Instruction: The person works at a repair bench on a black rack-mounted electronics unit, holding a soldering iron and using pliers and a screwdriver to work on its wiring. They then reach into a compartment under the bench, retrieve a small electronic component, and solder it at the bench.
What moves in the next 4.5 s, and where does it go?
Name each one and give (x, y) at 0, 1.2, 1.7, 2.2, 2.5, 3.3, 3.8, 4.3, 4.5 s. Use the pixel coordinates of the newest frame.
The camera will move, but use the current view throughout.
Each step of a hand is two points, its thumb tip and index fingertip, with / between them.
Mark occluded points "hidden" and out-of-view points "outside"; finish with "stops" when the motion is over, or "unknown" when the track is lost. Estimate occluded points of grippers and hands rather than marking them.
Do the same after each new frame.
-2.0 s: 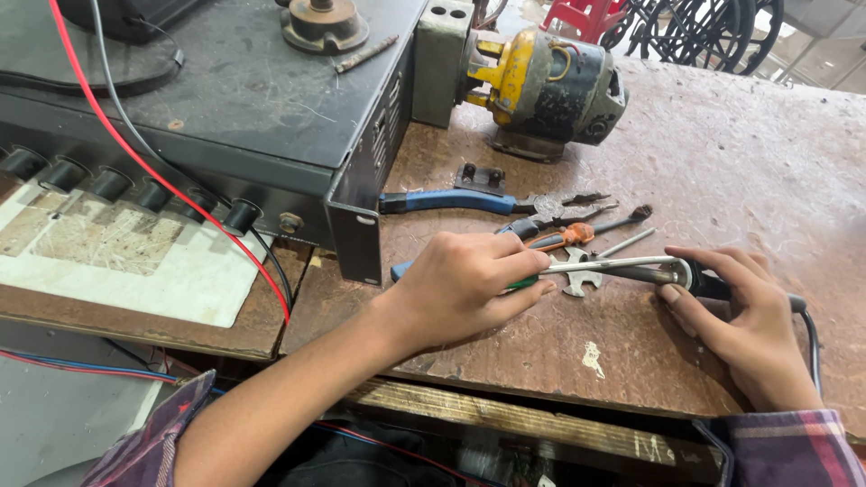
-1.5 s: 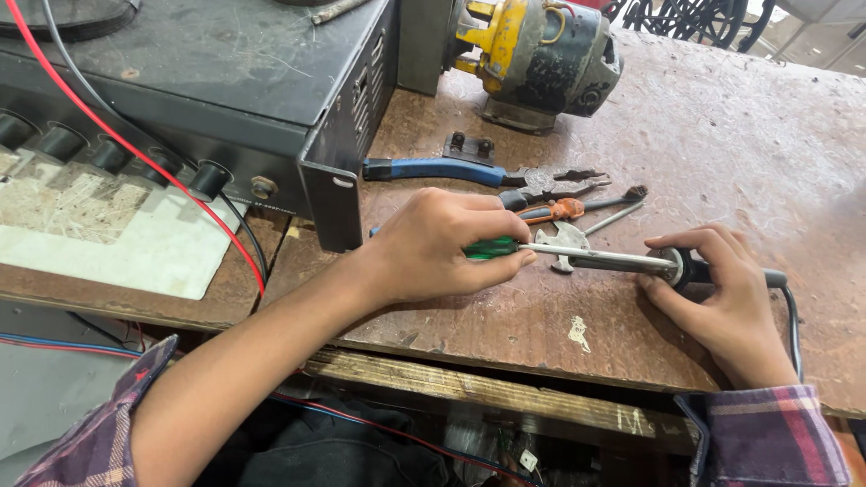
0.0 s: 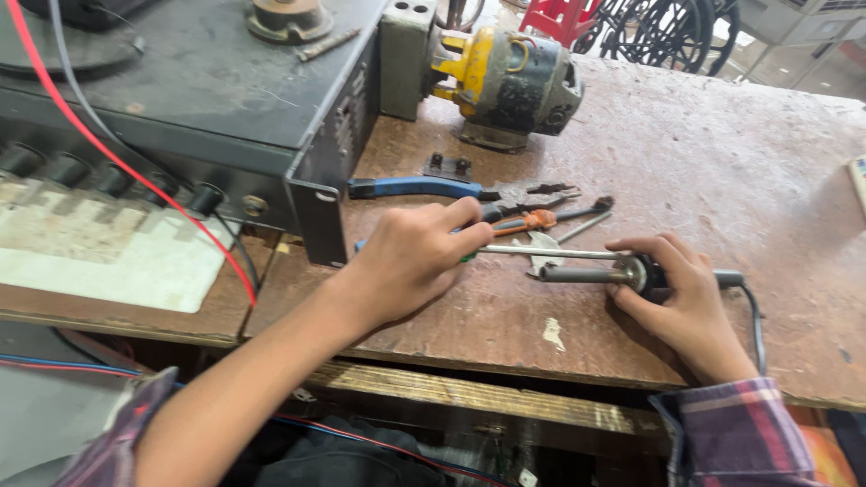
black soldering iron: (641, 275) (647, 267) (650, 267) (656, 269) (698, 287) (709, 288) (723, 281) (740, 282) (735, 281)
green-handled screwdriver: (514, 250) (513, 245) (516, 243) (521, 247) (568, 252) (616, 240) (627, 221) (654, 209) (673, 212)
left hand: (461, 259)/(480, 239) (468, 255)/(487, 242) (473, 250)/(489, 238) (495, 264)/(496, 242) (516, 270)/(534, 245) (567, 250)/(585, 242) (601, 216)/(613, 221) (623, 205)/(611, 214) (617, 198)/(598, 198)
right hand: (618, 293)/(616, 253) (621, 285)/(619, 249) (622, 284)/(621, 250) (622, 284)/(635, 249) (658, 277)/(676, 264) (664, 274)/(687, 271) (676, 266)/(697, 262) (684, 269)/(714, 266) (681, 271)/(709, 266)

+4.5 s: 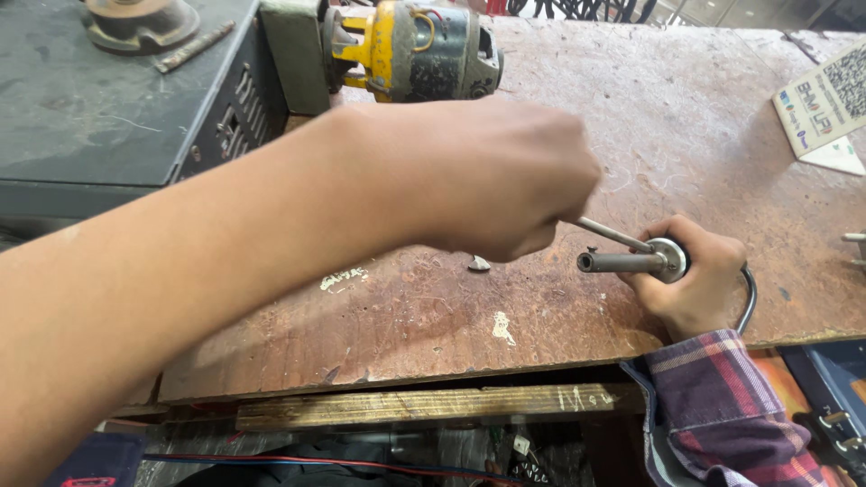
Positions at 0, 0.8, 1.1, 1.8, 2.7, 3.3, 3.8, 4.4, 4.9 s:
black soldering iron: (667, 260) (622, 244) (605, 244) (604, 231) (600, 225) (608, 218) stops
green-handled screwdriver: (582, 222) (471, 249) (466, 248) (455, 241) (381, 186) (366, 191) (349, 189) (351, 204) (351, 204)
left hand: (526, 213)/(508, 214) (440, 286)/(449, 252) (440, 283)/(445, 252) (439, 273)/(441, 243) (375, 253)/(384, 202) (386, 226)/(374, 207) (352, 231)/(347, 200) (421, 257)/(441, 205) (501, 203)/(504, 196)
right hand: (616, 256)/(642, 246) (575, 253)/(605, 219) (579, 264)/(587, 221) (583, 251)/(591, 203) (579, 247)/(592, 205) (583, 236)/(604, 199) (585, 237)/(606, 197) (583, 241)/(605, 198) (596, 245)/(617, 212)

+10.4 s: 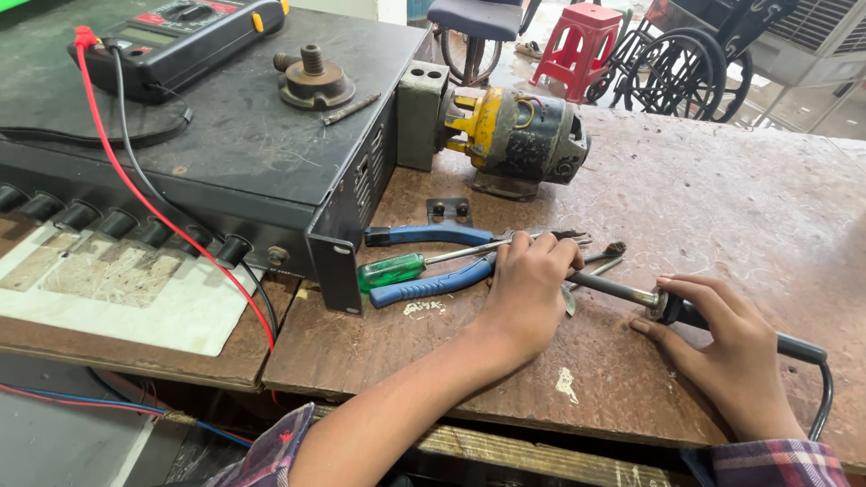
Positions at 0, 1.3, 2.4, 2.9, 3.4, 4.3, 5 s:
left hand: (549, 282)/(576, 266) (563, 272)/(582, 267) (576, 269)/(578, 267) (576, 274)/(576, 266) (575, 297)/(582, 268) (558, 295)/(578, 283) (556, 297)/(581, 283)

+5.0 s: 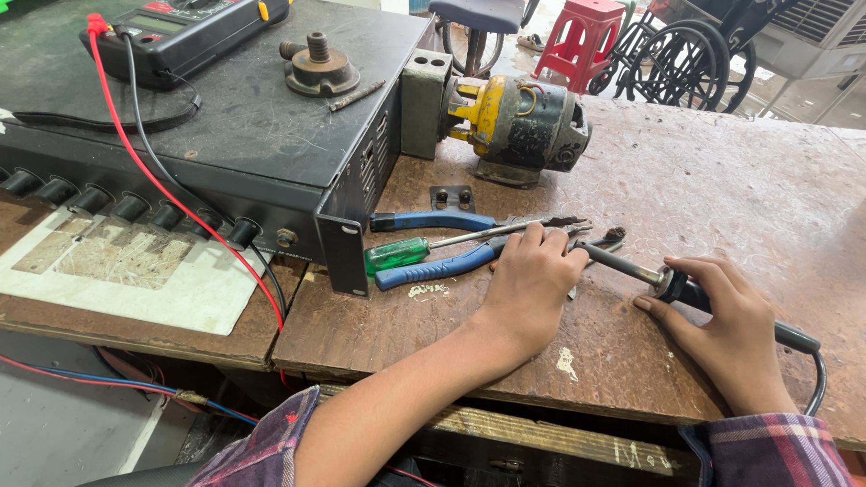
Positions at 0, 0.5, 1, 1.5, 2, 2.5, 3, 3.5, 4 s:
black soldering iron: (677, 287) (678, 287) (679, 288) (682, 287) (704, 305) (707, 307) stops
left hand: (550, 280)/(574, 266) (551, 280)/(576, 267) (549, 278)/(574, 262) (538, 267)/(564, 250) (511, 254)/(532, 222) (506, 262)/(523, 229) (452, 232)/(468, 203) (440, 220)/(447, 194) (450, 221)/(460, 192)
right hand: (643, 303)/(670, 265) (644, 303)/(671, 264) (642, 304)/(671, 266) (650, 301)/(674, 267) (673, 304)/(671, 281) (678, 305)/(676, 286) (679, 303)/(677, 284) (679, 304)/(678, 286) (682, 304)/(694, 298)

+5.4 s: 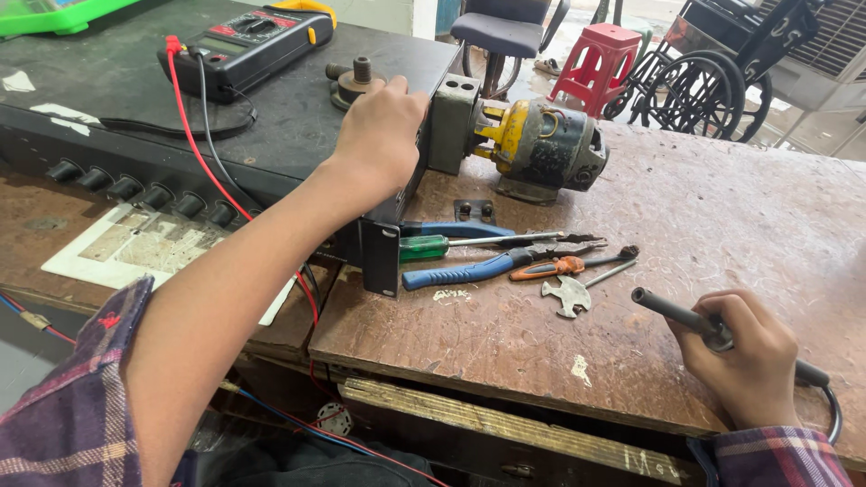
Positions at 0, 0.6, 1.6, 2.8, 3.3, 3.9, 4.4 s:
metal soldering iron tip: hidden hidden (602, 264) (602, 277) stops
left hand: (400, 134)/(413, 119) (569, 227)/(579, 212) (596, 257)/(581, 241) (597, 267)/(590, 271) (587, 272)/(598, 266) (591, 267)/(583, 268) (594, 282)/(593, 266)
right hand: (673, 316)/(701, 315) (675, 313)/(702, 312) (672, 309)/(699, 311) (670, 312)/(690, 313) (670, 316)/(683, 314) stops

